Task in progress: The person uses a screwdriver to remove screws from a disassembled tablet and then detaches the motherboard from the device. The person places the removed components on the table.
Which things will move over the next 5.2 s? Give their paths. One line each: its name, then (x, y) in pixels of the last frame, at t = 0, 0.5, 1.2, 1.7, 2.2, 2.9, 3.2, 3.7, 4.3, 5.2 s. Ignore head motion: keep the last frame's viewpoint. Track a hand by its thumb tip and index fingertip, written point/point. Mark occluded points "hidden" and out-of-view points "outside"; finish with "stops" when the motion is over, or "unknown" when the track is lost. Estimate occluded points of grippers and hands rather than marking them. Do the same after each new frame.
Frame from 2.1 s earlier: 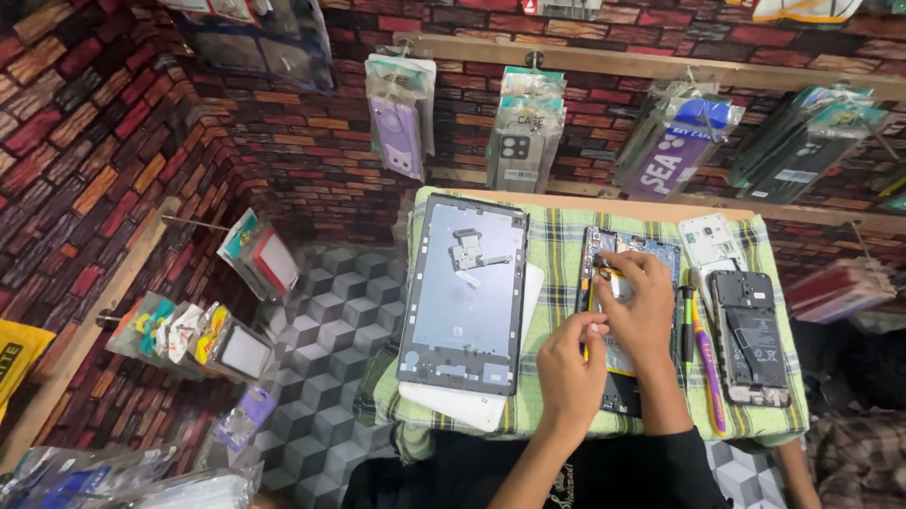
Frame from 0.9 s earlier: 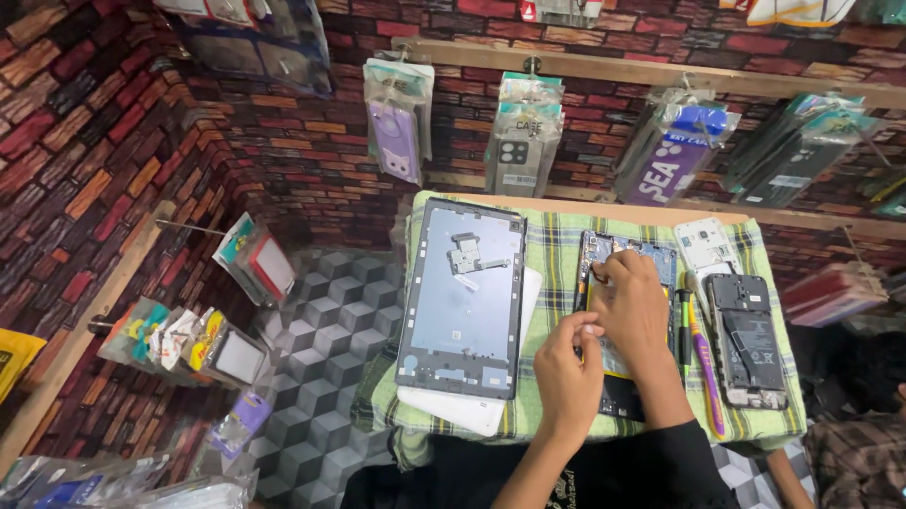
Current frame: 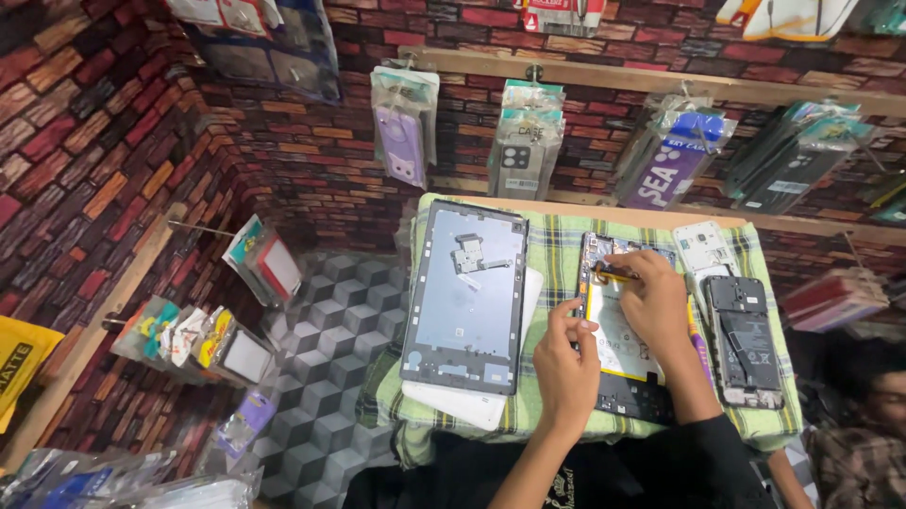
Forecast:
small orange and black flex cable: (604, 274) (610, 275) (606, 280) (598, 287) (592, 291) (611, 285) (617, 287) (615, 287) (615, 294) (617, 308)
left hand: (584, 329)/(578, 302) (590, 328)/(583, 301) (587, 331)/(580, 306) (586, 337)/(577, 312) (580, 343)/(572, 316) (597, 340)/(586, 307) (600, 344)/(588, 310) (599, 344)/(588, 310) (605, 343)/(593, 309) (591, 382)/(576, 340)
right hand: (636, 285)/(609, 259) (629, 287)/(608, 262) (602, 280)/(608, 262) (603, 289)/(595, 277) (614, 301)/(591, 284) (634, 302)/(608, 272) (643, 300)/(618, 271) (640, 300)/(614, 273) (623, 292)/(614, 275) (648, 315)/(611, 293)

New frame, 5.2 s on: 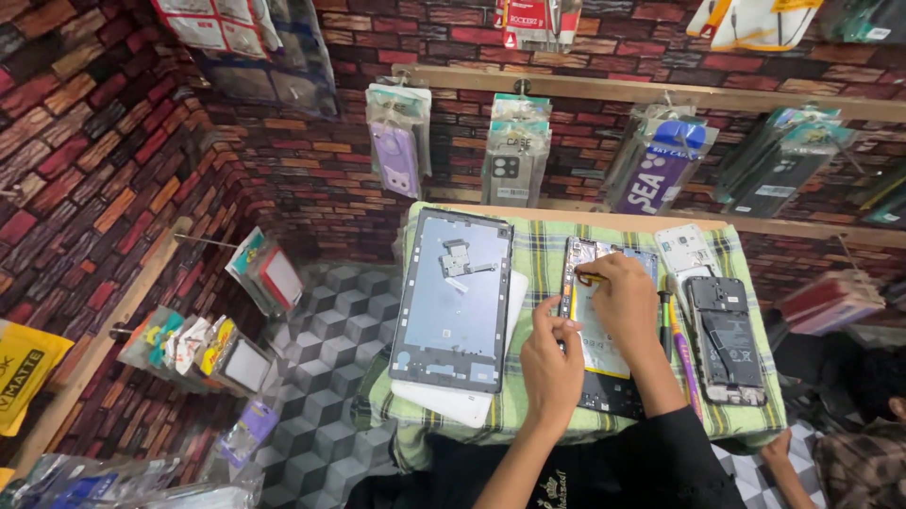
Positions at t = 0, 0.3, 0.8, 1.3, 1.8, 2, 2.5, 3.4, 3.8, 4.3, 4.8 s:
small orange and black flex cable: (586, 279) (588, 275) (580, 269) (571, 267) stops
right hand: (608, 282)/(582, 268) (609, 275)/(584, 263) (591, 267)/(582, 254) (573, 265)/(570, 255) (572, 263)/(574, 256) (572, 265)/(572, 260) (570, 266)/(569, 259) (578, 261)/(572, 254) (583, 258)/(574, 253) (579, 252)/(572, 249) (574, 254)/(570, 249)

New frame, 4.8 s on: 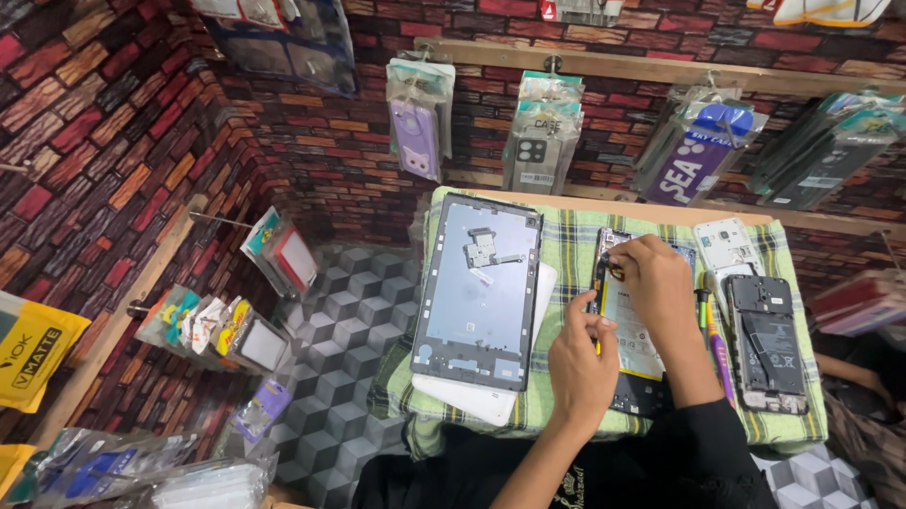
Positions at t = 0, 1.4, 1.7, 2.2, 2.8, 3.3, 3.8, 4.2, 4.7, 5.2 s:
small orange and black flex cable: (614, 271) (624, 267) (626, 267) (618, 267) (625, 255) (629, 256) (627, 253) (626, 253) (646, 253) (668, 252)
left hand: (604, 322)/(590, 293) (615, 317)/(600, 287) (615, 318)/(600, 288) (614, 316)/(601, 287) (615, 305)/(598, 277) (616, 309)/(601, 279) (617, 306)/(601, 277) (620, 303)/(603, 273) (628, 296)/(609, 264) (646, 309)/(629, 274)
right hand: (620, 255)/(616, 250) (619, 273)/(625, 257) (619, 272)/(624, 259) (615, 274)/(623, 266) (631, 260)/(623, 245) (645, 257)/(630, 242) (641, 258)/(624, 245) (642, 269)/(627, 255) (637, 257)/(627, 240) (681, 273)/(660, 250)

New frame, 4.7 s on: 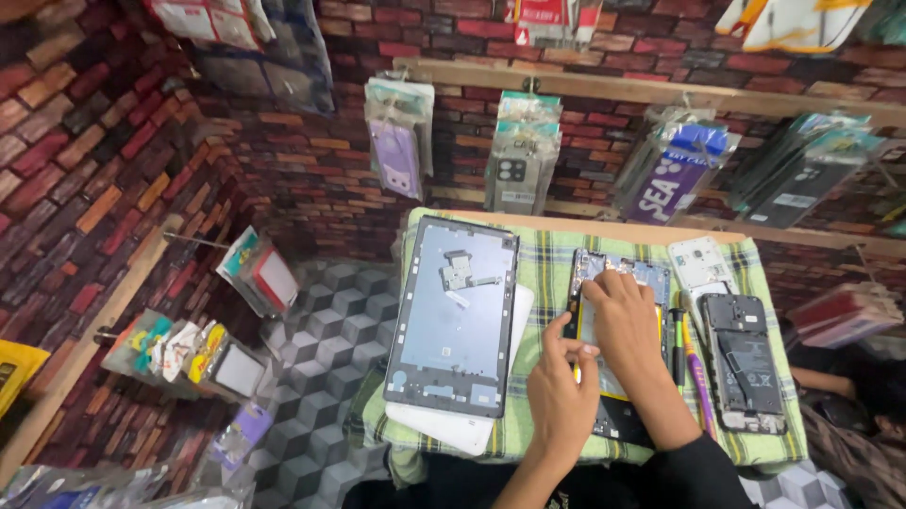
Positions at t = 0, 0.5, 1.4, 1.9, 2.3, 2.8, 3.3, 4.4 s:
small orange and black flex cable: (603, 304) (624, 304) (617, 298) (610, 297) (618, 305) (617, 306) (616, 305) (629, 299)
left hand: (586, 349)/(566, 316) (604, 363)/(586, 327) (599, 356)/(581, 320) (603, 354)/(590, 319) (570, 354)/(567, 326) (473, 299)/(458, 231) (579, 318)/(584, 293) (599, 310)/(607, 281)
right hand: (596, 304)/(586, 287) (639, 321)/(618, 298) (634, 314)/(614, 285) (623, 304)/(605, 288) (631, 308)/(613, 296) (635, 304)/(616, 292) (650, 297)/(636, 276) (649, 293)/(631, 283)

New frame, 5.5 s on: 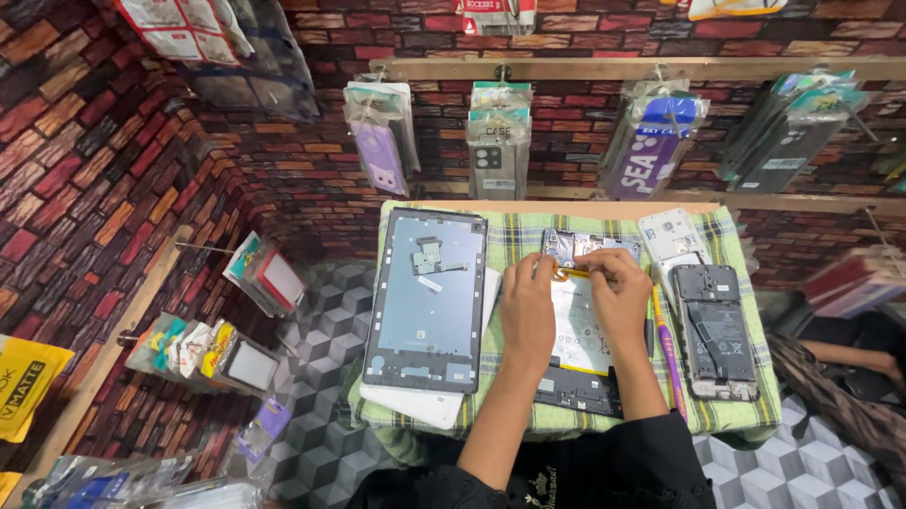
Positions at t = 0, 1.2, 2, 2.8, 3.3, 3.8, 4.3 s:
right hand: (594, 266)/(580, 258) (577, 279)/(560, 270) (568, 278)/(564, 276) (565, 277)/(553, 271) (571, 280)/(557, 272) stops

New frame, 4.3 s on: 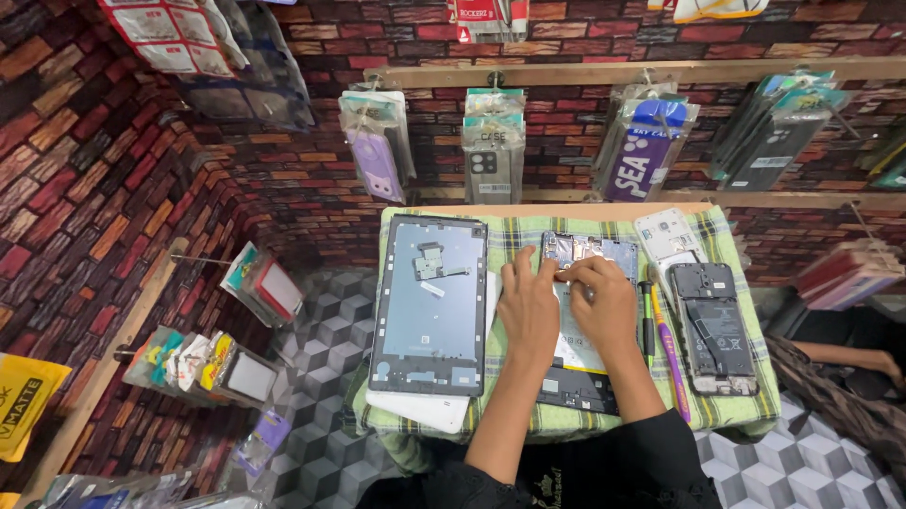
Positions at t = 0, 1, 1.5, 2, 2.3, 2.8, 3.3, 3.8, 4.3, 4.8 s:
left hand: (544, 283)/(551, 266) (537, 274)/(540, 254) (538, 275)/(541, 252) (538, 276)/(541, 251) (538, 272)/(540, 251) (545, 266)/(543, 260) (543, 241)/(545, 236) (550, 246)/(541, 230) stops
right hand: (577, 281)/(564, 276) (579, 271)/(565, 258) (581, 279)/(559, 258) (579, 277)/(560, 253) (573, 278)/(556, 256) (567, 274)/(553, 263) (606, 275)/(594, 253) (604, 271)/(593, 255) (584, 279)/(571, 281) (579, 277)/(566, 280)

